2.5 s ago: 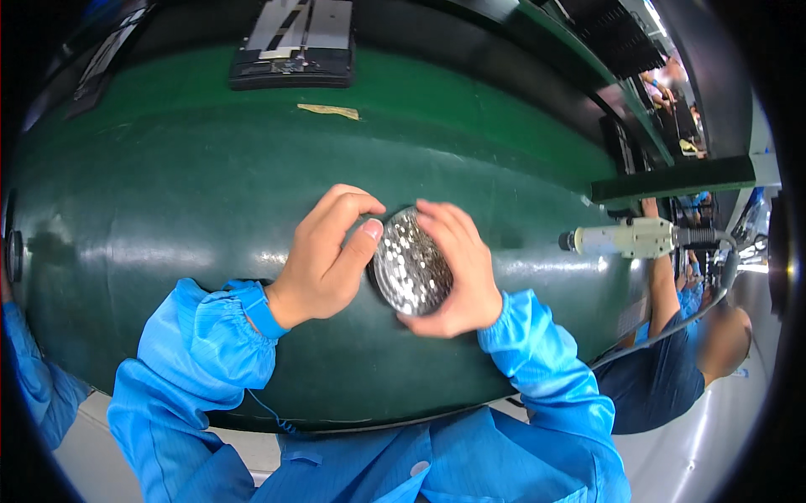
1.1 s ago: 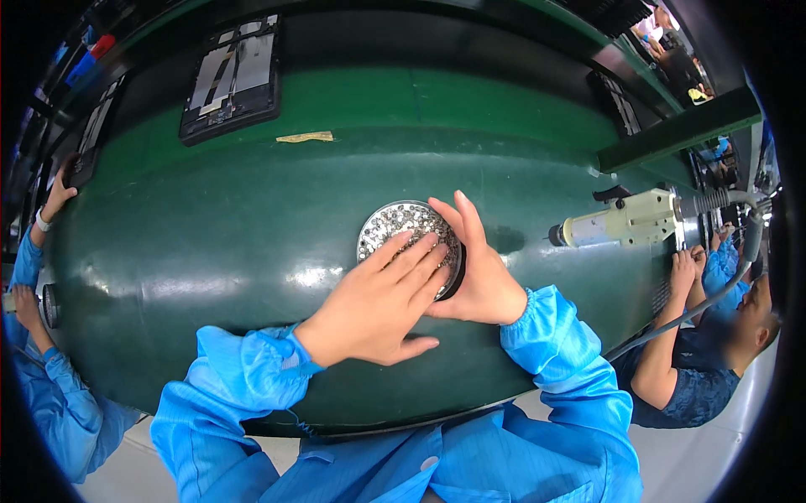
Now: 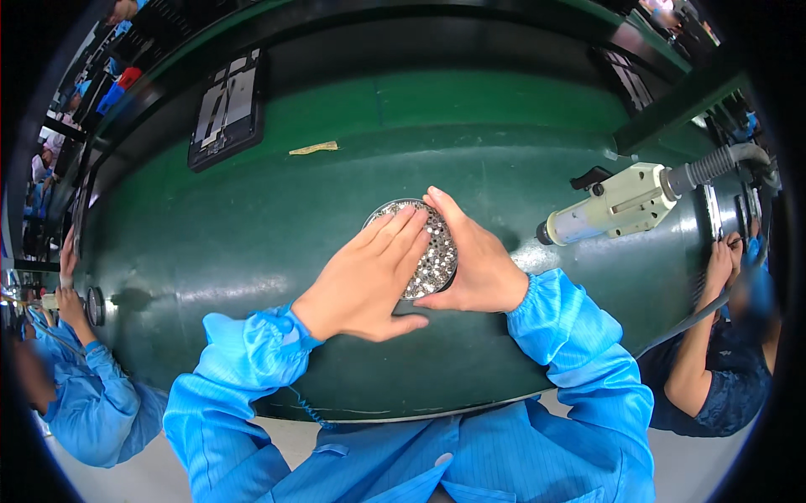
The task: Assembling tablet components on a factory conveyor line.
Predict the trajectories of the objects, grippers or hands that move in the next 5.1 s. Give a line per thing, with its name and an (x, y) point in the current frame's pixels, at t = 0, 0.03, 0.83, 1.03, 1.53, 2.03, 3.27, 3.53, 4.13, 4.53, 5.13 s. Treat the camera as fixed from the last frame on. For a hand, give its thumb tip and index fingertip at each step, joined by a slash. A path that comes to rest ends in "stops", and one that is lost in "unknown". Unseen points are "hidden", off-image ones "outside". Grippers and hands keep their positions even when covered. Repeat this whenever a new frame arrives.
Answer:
round metal screw tray: (411, 249) (411, 249) (422, 249) (424, 247) (430, 241) (435, 242) (439, 240) (443, 240) (429, 245) (442, 243) (437, 233)

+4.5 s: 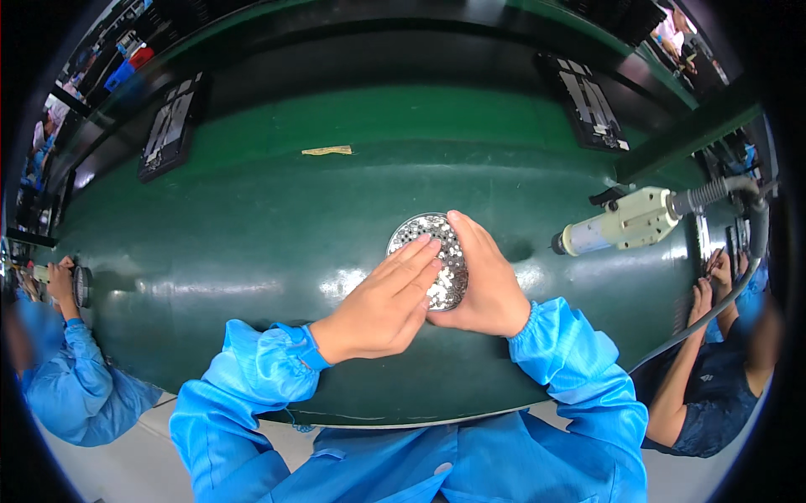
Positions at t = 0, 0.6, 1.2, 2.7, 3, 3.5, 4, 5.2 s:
round metal screw tray: (428, 262) (425, 251) (456, 242) (464, 285) (491, 291) (516, 291) (505, 285) (520, 266)
cream electric screwdriver: (623, 223) (623, 223) (623, 223) (623, 223) (623, 223) (623, 223) (623, 223) (676, 245)
open black and silver tablet: (586, 103) (586, 103) (586, 103) (586, 103) (586, 103) (586, 103) (586, 103) (497, 89)
left hand: (421, 300)/(438, 265) (349, 216)/(350, 185) (350, 218)/(352, 189) (435, 234)/(451, 216) (437, 229)/(452, 214) (469, 238)/(477, 216) (434, 288)/(472, 239) (504, 136)/(510, 91)
right hand: (430, 305)/(449, 214) (428, 306)/(451, 199) (446, 294)/(480, 208) (472, 338)/(479, 230) (502, 346)/(509, 235) (525, 342)/(533, 239) (508, 331)/(519, 247) (643, 253)/(641, 211)

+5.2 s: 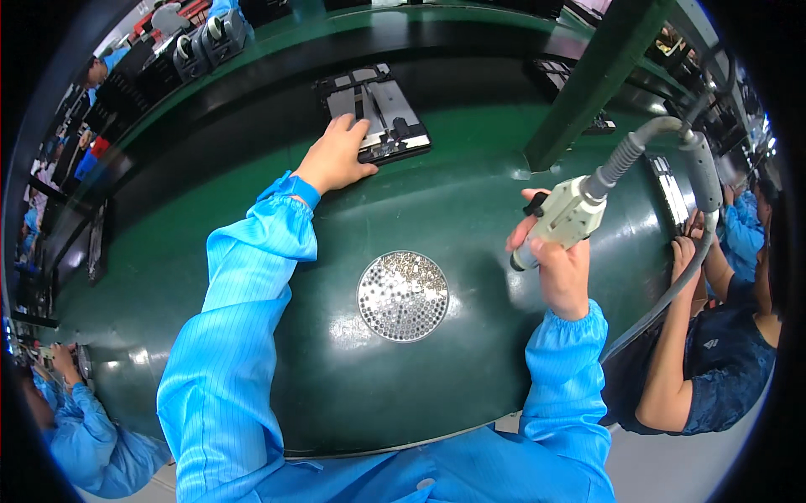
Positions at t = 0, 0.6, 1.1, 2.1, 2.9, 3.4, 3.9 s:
cream electric screwdriver: (562, 221) (549, 238) (514, 260) (480, 270) (411, 290) (409, 291) (376, 340)
open black and silver tablet: (375, 116) (320, 138) (273, 312) (277, 302) (291, 286) (292, 288) (293, 296)
left hand: (374, 166)/(367, 119) (299, 177)/(308, 148) (282, 374)/(283, 343) (337, 382)/(341, 363) (350, 369)/(364, 356) stops
right hand: (533, 242)/(527, 191) (511, 250)/(515, 207) (497, 246)/(501, 215) (499, 263)/(505, 212) (435, 314)/(443, 269) (434, 314)/(443, 271) (384, 375)/(381, 323)

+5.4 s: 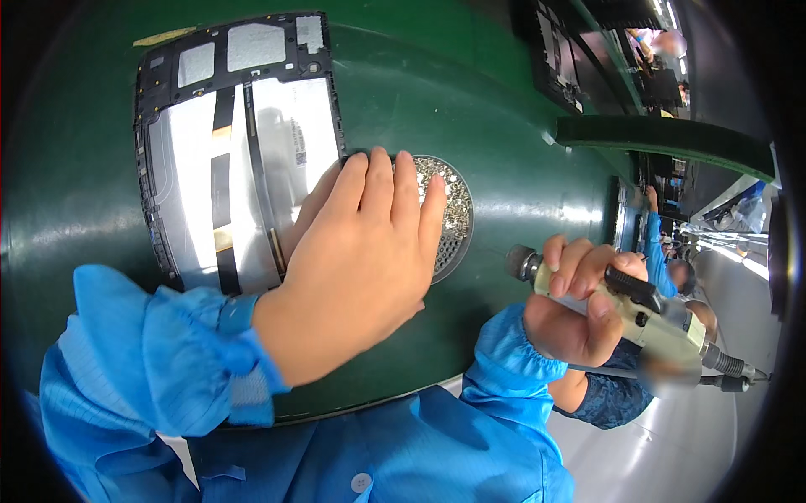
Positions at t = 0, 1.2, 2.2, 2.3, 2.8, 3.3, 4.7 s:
cream electric screwdriver: (620, 312) (579, 283) (450, 427) (436, 429) (418, 419) (529, 402) (604, 331)
open black and silver tablet: (239, 163) (243, 172) (255, 180) (256, 180) (258, 180) (254, 175) (248, 175)
left hand: (390, 280)/(423, 186) (303, 340)/(311, 321) (307, 337)/(313, 315) (308, 336)/(314, 316) (317, 332)/(318, 315) (313, 330)/(321, 313) (306, 331)/(321, 309)
right hand: (597, 312)/(630, 258) (536, 290)/(565, 234) (422, 472)/(445, 417) (394, 465)/(428, 409) (369, 445)/(407, 389) (475, 412)/(541, 360) (567, 327)/(604, 278)

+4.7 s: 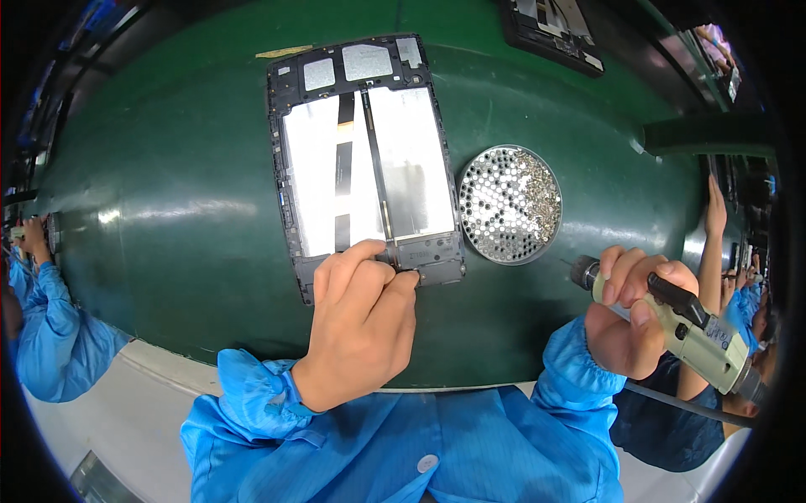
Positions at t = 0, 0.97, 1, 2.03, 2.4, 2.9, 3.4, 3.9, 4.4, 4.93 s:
cream electric screwdriver: (674, 321) (676, 303) (676, 301) (663, 284) (669, 283) (677, 265) (676, 257) (681, 268) (632, 260) (629, 262)
open black and silver tablet: (363, 166) (323, 66) (317, 49) (273, 3) (273, 3) (273, 3) (273, 3) (273, 3) hidden hidden
open black and silver tablet: (552, 28) (552, 28) (552, 28) outside (350, 158) (351, 167) (358, 165) (359, 162) (360, 165) (362, 171)
left hand: (397, 298)/(412, 278) (310, 164)/(314, 130) (299, 131)/(303, 99) (451, 22)/outside (321, 254)/(329, 221) (394, 268)/(406, 244) (402, 299)/(413, 285) (378, 297)/(412, 284) (397, 297)/(429, 281) (414, 294)/(436, 285)
right hand: (637, 315)/(673, 260) (635, 284)/(667, 245) (634, 280)/(666, 242) (620, 254)/(645, 234) (633, 261)/(651, 230) (643, 240)/(655, 208) (644, 234)/(659, 201) (654, 262)/(666, 209) (594, 281)/(617, 212) (589, 272)/(617, 218)

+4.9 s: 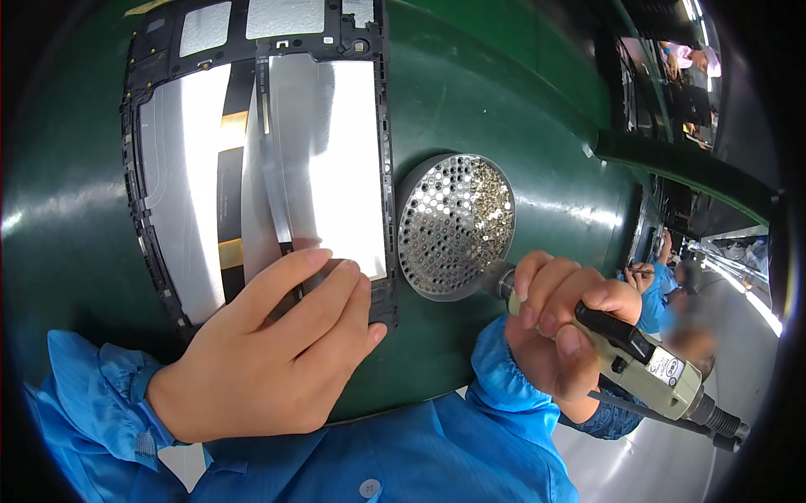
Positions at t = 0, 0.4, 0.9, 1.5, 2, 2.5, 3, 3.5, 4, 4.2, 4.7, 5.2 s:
cream electric screwdriver: (613, 347) (618, 365) (536, 476) (516, 482) (611, 389) (617, 339) (614, 338) (615, 340) (605, 421) (503, 493) (463, 491) (495, 473)
open black and silver tablet: (256, 163) (255, 174) (262, 166) (266, 167) (262, 165) (261, 163) (264, 162) (260, 160) (285, 156) (286, 160) (298, 159) (300, 154)
left hand: (337, 335)/(364, 324) (333, 345)/(368, 334) (340, 347)/(355, 325) (345, 346)/(353, 325) (340, 341)/(363, 326) (335, 340)/(373, 330) (335, 338)/(370, 326) (332, 337)/(367, 328) (333, 343)/(347, 322) (338, 346)/(345, 320) (345, 346)/(344, 319) (351, 336)/(349, 313)
right hand: (567, 346)/(608, 290) (569, 368)/(618, 304) (479, 483)/(544, 450) (455, 478)/(518, 455) (585, 391)/(641, 343) (576, 326)/(626, 276) (568, 317)/(616, 271) (567, 321)/(614, 269) (582, 439)/(666, 393) (432, 500)/(510, 488) (409, 489)/(460, 477) (414, 457)/(470, 440)

